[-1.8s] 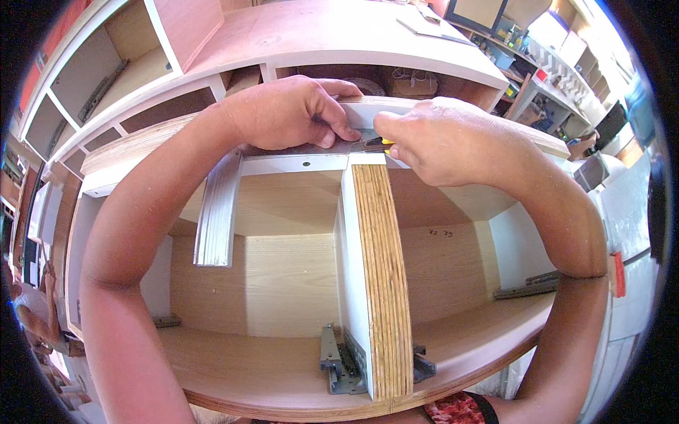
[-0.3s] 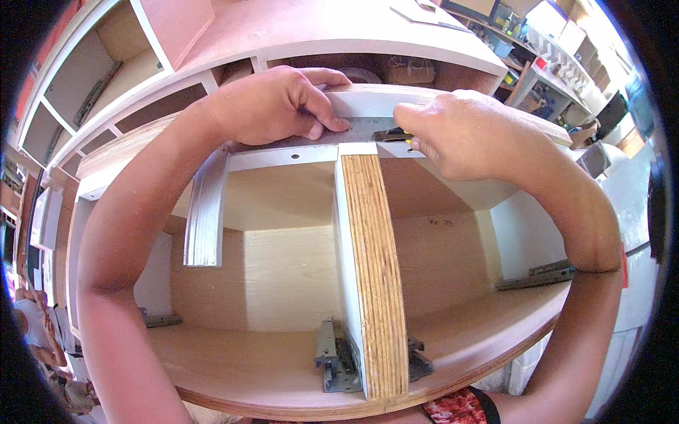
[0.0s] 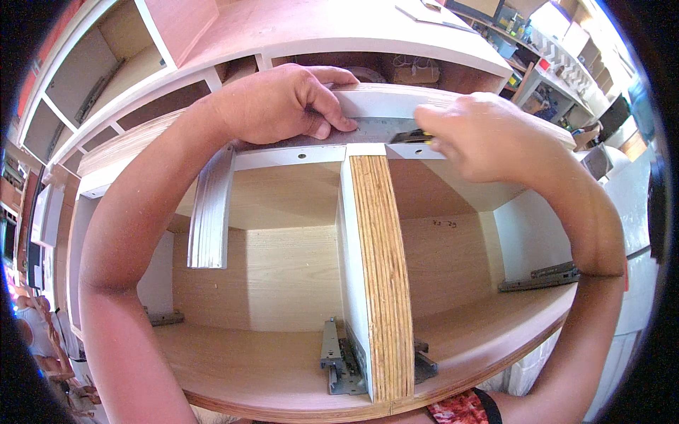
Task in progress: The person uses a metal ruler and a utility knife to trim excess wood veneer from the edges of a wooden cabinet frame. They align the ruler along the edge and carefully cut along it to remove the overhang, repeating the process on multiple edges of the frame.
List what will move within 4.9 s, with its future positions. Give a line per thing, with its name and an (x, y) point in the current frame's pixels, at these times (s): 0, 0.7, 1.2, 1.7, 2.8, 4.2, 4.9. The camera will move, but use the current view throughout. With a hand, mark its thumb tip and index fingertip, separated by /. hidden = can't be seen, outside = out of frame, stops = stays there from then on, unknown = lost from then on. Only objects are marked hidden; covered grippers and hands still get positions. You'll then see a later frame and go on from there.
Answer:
metal try square ruler: (297, 142) (322, 121) (313, 139) (322, 132) (215, 107) (226, 99) (315, 124)
yellow and black utility knife: (422, 136) (493, 133) (435, 98) (414, 79) (377, 120) (426, 84) (443, 113)
white veneer strip: (369, 104) (364, 76) (359, 82) (354, 86) (288, 60) (288, 60) (332, 83)
left hand: (317, 133)/(351, 127) (307, 109)/(341, 109) (308, 110)/(337, 111) (304, 154)/(318, 109) (248, 87)/(269, 82) (247, 82)/(276, 74) (273, 154)/(301, 100)
right hand: (445, 146)/(442, 130) (489, 147)/(479, 122) (420, 109)/(419, 63) (411, 104)/(408, 78) (376, 146)/(376, 127) (418, 101)/(415, 77) (425, 131)/(427, 102)

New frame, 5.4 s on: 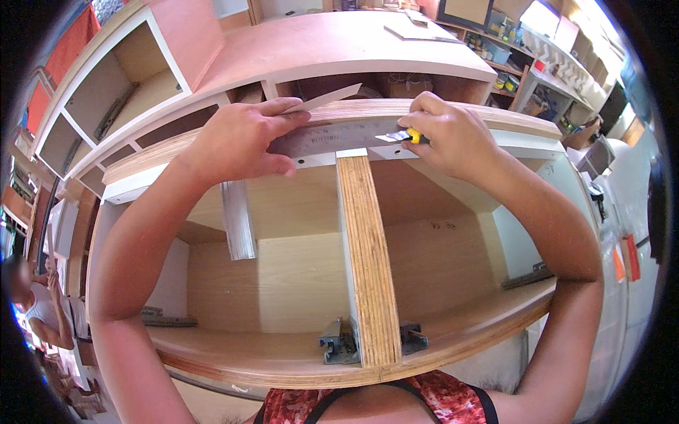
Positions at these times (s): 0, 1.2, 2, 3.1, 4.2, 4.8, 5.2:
metal try square ruler: (313, 141) (319, 146) (319, 141) (328, 144) (294, 149) (286, 148) (284, 147)
yellow and black utility knife: (413, 136) (408, 146) (408, 141) (411, 128) (386, 132) (369, 139) (368, 138)
white veneer strip: (327, 98) (341, 107) (344, 113) (343, 122) (350, 118) stops
left hand: (286, 172)/(301, 117) (311, 117)/(305, 108) (316, 122)/(313, 105) (310, 161)/(324, 108) (325, 140)/(355, 103) (331, 144)/(360, 107) (332, 142)/(360, 106)
right hand: (411, 146)/(407, 126) (413, 151)/(411, 137) (412, 144)/(413, 131) (403, 143)/(414, 128) (388, 146)/(387, 128) (377, 145)/(383, 134) (378, 143)/(382, 132)

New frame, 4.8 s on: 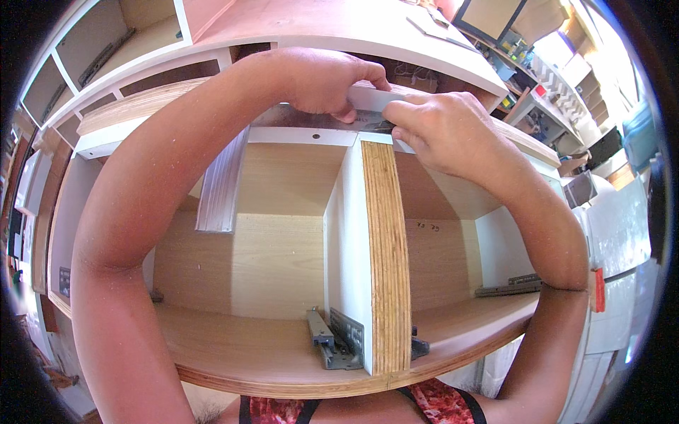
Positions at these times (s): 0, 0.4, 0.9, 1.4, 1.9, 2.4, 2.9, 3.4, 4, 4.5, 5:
metal try square ruler: (292, 118) (290, 117) (292, 117) (307, 119) (302, 120) (301, 121) (314, 118) (352, 118) (303, 122) (297, 117) (296, 116)
yellow and black utility knife: (388, 126) (388, 125) (380, 126) (405, 126) (423, 121) (419, 127) (419, 122) (418, 117) (421, 119) (503, 94) (503, 92)
left hand: (344, 122)/(381, 91) (346, 121)/(381, 89) (342, 119)/(380, 89) (338, 116)/(377, 88) (341, 119)/(379, 89) (343, 115)/(376, 88) (358, 110)/(380, 91) (334, 144)/(378, 88) (347, 120)/(373, 93) stops
right hand: (396, 135)/(404, 124) (398, 132)/(404, 122) (414, 129)/(412, 123) (429, 124)/(424, 117) (413, 136)/(417, 112) (413, 140)/(416, 121) (412, 137)/(425, 123) (408, 136)/(421, 125) (418, 134)/(430, 122) (408, 119)/(403, 116) (405, 115)/(404, 113)

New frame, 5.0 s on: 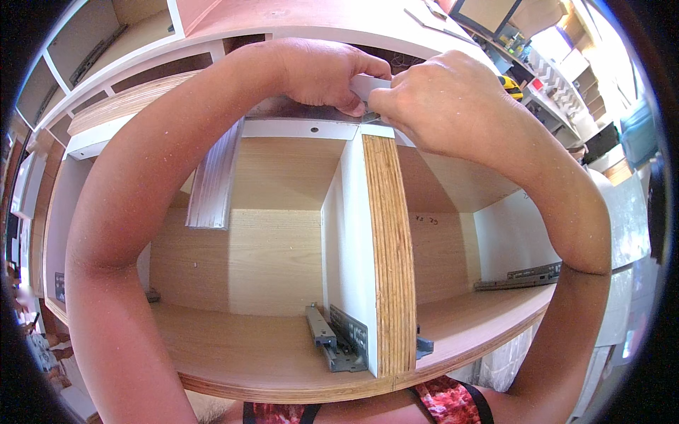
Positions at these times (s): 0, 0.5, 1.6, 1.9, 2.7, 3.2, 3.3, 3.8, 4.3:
yellow and black utility knife: (507, 87) (504, 86) (380, 118) (380, 117) (401, 122) (418, 131) (425, 125) (439, 117) (429, 119)
white veneer strip: (368, 86) (365, 84) (370, 87) (369, 88) (380, 90) (383, 94) (378, 93) (387, 95) (393, 96)
left hand: (349, 115)/(386, 82) (344, 114)/(383, 80) (342, 113)/(378, 81) (342, 111)/(378, 81) (341, 109)/(372, 82) (343, 109)/(375, 81) (340, 110)/(370, 81) (345, 107)/(414, 82) (340, 114)/(383, 120)
right hand: (406, 108)/(405, 106) (404, 109)/(404, 106) (399, 119)/(407, 111) (397, 119)/(407, 112) (414, 126)/(423, 118) (428, 132)/(435, 124) (438, 129)/(438, 116) (451, 128)/(438, 107) (446, 129)/(427, 106)

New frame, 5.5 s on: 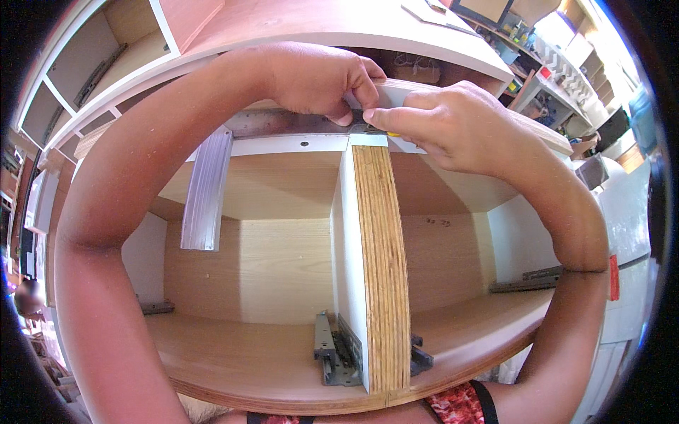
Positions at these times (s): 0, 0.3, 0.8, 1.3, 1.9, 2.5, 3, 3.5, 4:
yellow and black utility knife: (393, 132) (392, 133) (394, 133) (397, 133) (414, 134) (442, 145) (397, 133) (390, 134) (445, 144)
left hand: (332, 123)/(357, 126) (338, 127)/(363, 126) (334, 125)/(365, 125) (334, 126)/(364, 125) (331, 125)/(378, 126) (324, 123)/(377, 124) (333, 126)/(367, 123) (336, 127)/(366, 123) (321, 122)/(374, 121)
right hand: (414, 136)/(378, 122) (417, 133)/(376, 122) (415, 132)/(376, 119) (416, 132)/(375, 119) (427, 136)/(393, 120) (458, 143)/(428, 122) (414, 134)/(378, 119) (412, 134)/(381, 122) (461, 145)/(433, 126)

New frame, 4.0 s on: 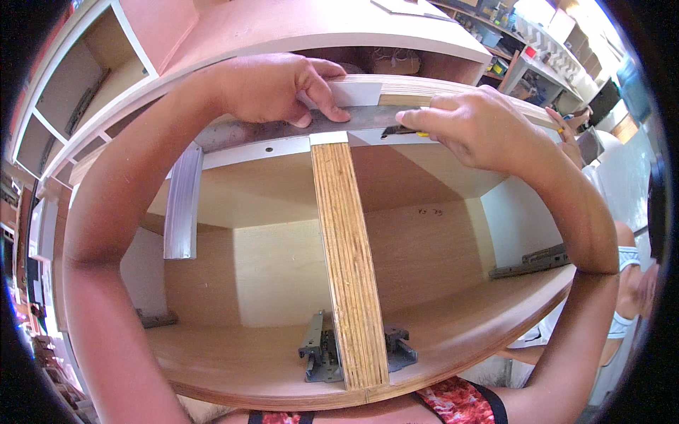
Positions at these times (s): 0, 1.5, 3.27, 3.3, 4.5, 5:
metal try square ruler: (271, 130) (261, 132) (246, 136) (247, 137) (250, 134) (253, 137)
yellow and black utility knife: (419, 132) (376, 128) (358, 113) (358, 114) (390, 145) (388, 145)
white veneer strip: (350, 94) (356, 93) (329, 94) (329, 95) (348, 91) (350, 92)
left hand: (293, 125)/(345, 118) (300, 127)/(347, 119) (282, 161)/(325, 119) (282, 162)/(325, 119) (310, 142)/(326, 109) (315, 142)/(324, 109)
right hand: (436, 132)/(403, 116) (399, 128)/(364, 120) (347, 140)/(357, 119) (348, 139)/(357, 118) (387, 158)/(400, 144) (384, 162)/(399, 143)

